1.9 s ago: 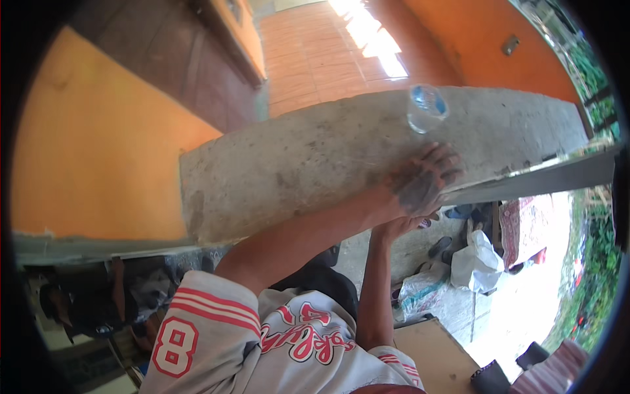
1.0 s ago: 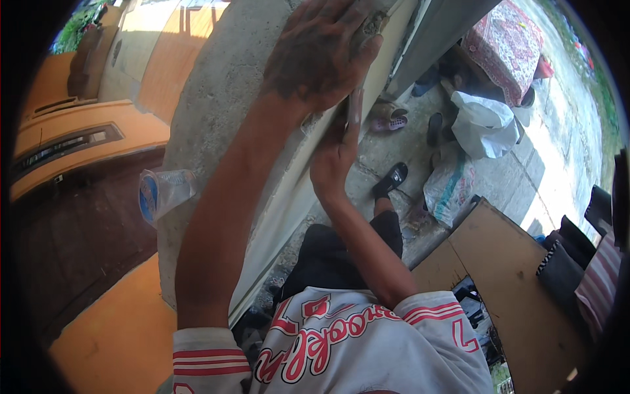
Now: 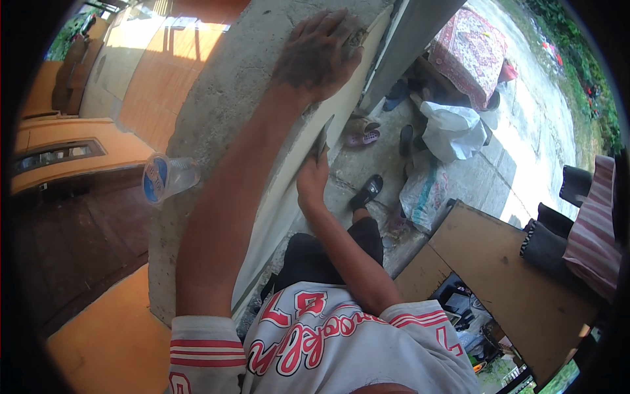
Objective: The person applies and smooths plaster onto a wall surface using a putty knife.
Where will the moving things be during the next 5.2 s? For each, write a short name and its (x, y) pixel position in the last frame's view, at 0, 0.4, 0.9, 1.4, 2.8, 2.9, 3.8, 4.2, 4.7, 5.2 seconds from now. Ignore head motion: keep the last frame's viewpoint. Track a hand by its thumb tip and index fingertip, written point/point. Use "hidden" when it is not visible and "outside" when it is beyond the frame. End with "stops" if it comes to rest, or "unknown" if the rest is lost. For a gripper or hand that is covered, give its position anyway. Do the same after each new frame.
flat rectangular metal putty knife: (322, 141) (370, 49) (375, 50) (377, 57) (380, 51) (385, 44) (379, 45) (367, 70) (364, 78) (334, 134)
left hand: (360, 50)/(352, 16) (354, 54)/(350, 19) (358, 53)/(354, 19) (353, 60)/(348, 18) (346, 64)/(323, 17) (347, 62)/(324, 17) (338, 32)/(321, 17) (339, 33)/(321, 16) (341, 36)/(324, 18) (345, 39)/(325, 17)
right hand: (315, 147)/(324, 131) (361, 63)/(365, 53) (368, 59)/(369, 48) (365, 65)/(366, 56) (377, 56)/(370, 57) (378, 51)/(372, 51) (369, 55)/(367, 46) (357, 83)/(354, 75) (354, 80)/(355, 71) (341, 111)/(337, 110)

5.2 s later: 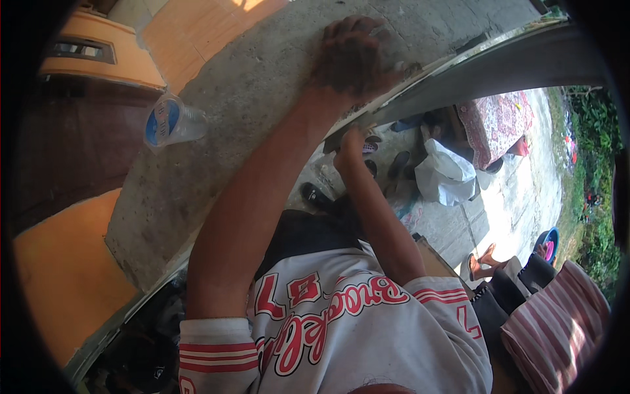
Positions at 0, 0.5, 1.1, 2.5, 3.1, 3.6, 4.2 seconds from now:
flat rectangular metal putty knife: (341, 137) (352, 127) (364, 120) (441, 68) (405, 95) (351, 141) (293, 172)
left hand: (399, 65)/(392, 35) (398, 68)/(393, 33) (399, 67)/(391, 33) (397, 57)/(388, 30) (397, 57)/(388, 35) (386, 79)/(381, 58) (221, 220)/(213, 189)
right hand: (357, 119)/(353, 115) (362, 117)/(357, 116) (373, 111)/(376, 102) (422, 78)/(418, 70) (397, 100)/(387, 94) (338, 144)/(331, 137) (284, 174)/(295, 160)

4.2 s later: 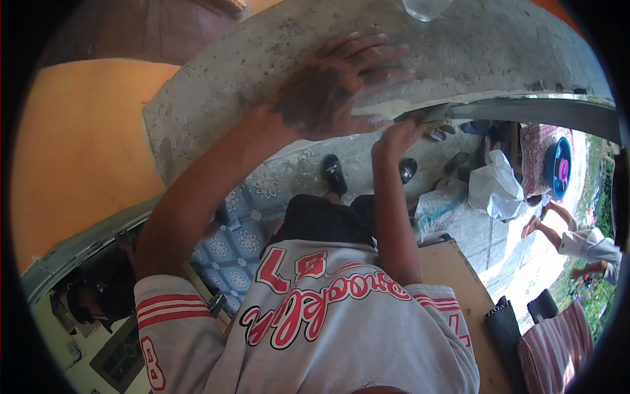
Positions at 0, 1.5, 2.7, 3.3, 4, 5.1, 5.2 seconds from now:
flat rectangular metal putty knife: (427, 114) (329, 145) (338, 139) (327, 141) (334, 136) (339, 138) (325, 151)
small gray sponge-like wad: hidden hidden (402, 68) (397, 68) (388, 71) stops
left hand: (383, 117)/(415, 73) (404, 107)/(409, 56) (401, 88)/(406, 54) (399, 87)/(404, 48) (394, 87)/(409, 60) (395, 89)/(406, 63) (393, 86)/(401, 58)
right hand: (425, 112)/(427, 105) (330, 145)/(345, 131) (336, 138)/(348, 127) (326, 142)/(335, 131) (328, 136)/(343, 127) (331, 141)/(345, 128) (329, 150)/(339, 139)

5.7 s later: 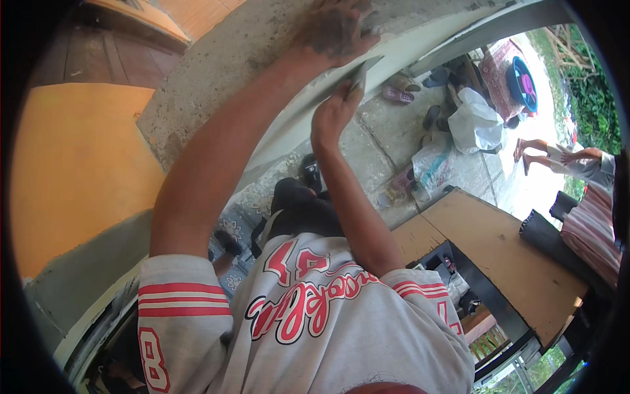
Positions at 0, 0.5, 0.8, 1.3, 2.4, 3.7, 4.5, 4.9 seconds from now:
flat rectangular metal putty knife: (358, 75) (363, 68) (349, 81) (334, 85) (385, 102) (328, 110) (466, 33) (378, 79)
small gray sponge-like wad: (367, 22) (360, 21) (358, 20) (356, 21) (360, 138) hidden hidden hidden
left hand: (378, 32)/(377, 6) (370, 30)/(371, 4) (370, 29)/(371, 7) (365, 28)/(367, 4) (379, 136)/(362, 141) (320, 107)/(305, 117) (463, 29)/(455, 31) (360, 80)/(356, 76)
right hand: (345, 82)/(362, 70) (345, 79)/(366, 67) (330, 92)/(350, 76) (313, 110)/(337, 74) (392, 100)/(381, 97) (338, 93)/(327, 100) (475, 20)/(469, 25) (388, 61)/(387, 68)

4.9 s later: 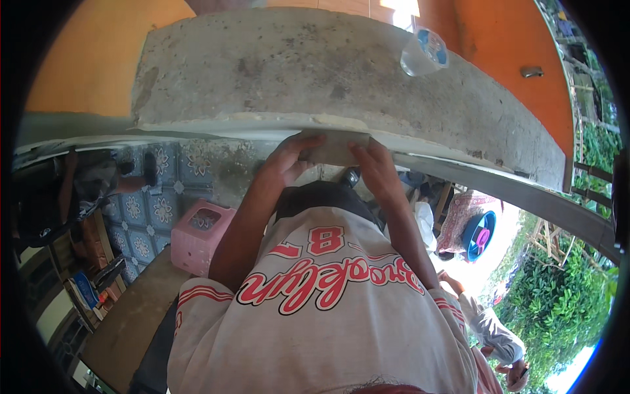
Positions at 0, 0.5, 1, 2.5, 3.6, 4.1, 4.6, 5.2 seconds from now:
flat rectangular metal putty knife: (336, 148) (236, 142) (401, 158) (359, 156) (466, 162) (480, 162) (368, 139) (432, 151)
left hand: (320, 138)/(324, 132) (226, 132)/(220, 132) (404, 155)/(395, 144) (334, 158)/(323, 164) (478, 154)/(501, 142) (485, 157)/(501, 142) (492, 159)/(504, 141) (488, 155)/(505, 134)
right hand: (352, 141)/(351, 145) (254, 134)/(249, 135) (421, 151)/(409, 146) (373, 154)/(360, 141) (463, 161)/(464, 161) (476, 162)/(483, 163) (359, 137)/(364, 137) (432, 151)/(430, 147)

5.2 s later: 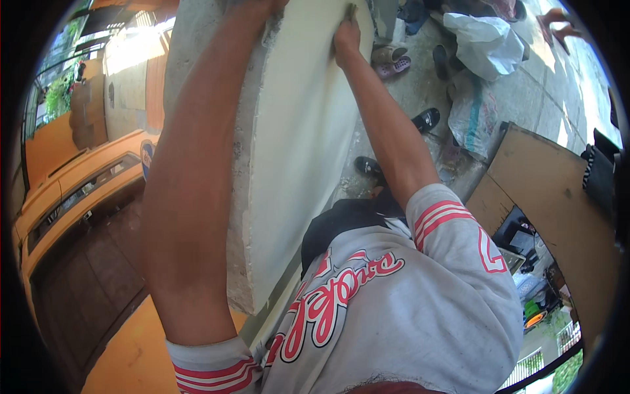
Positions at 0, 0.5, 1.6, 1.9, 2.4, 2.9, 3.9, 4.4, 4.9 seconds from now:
flat rectangular metal putty knife: (350, 15) (328, 161) (373, 72) (360, 85) (395, 74) (380, 64) (333, 76) (309, 43) (338, 106)
right hand: (348, 17)/(347, 16) (332, 136)/(324, 137) (380, 71)/(384, 62) (386, 65)/(379, 61) (415, 75)/(417, 71) (372, 82)/(384, 74) (320, 70)/(331, 78) (308, 67)/(313, 39) (334, 112)/(332, 113)

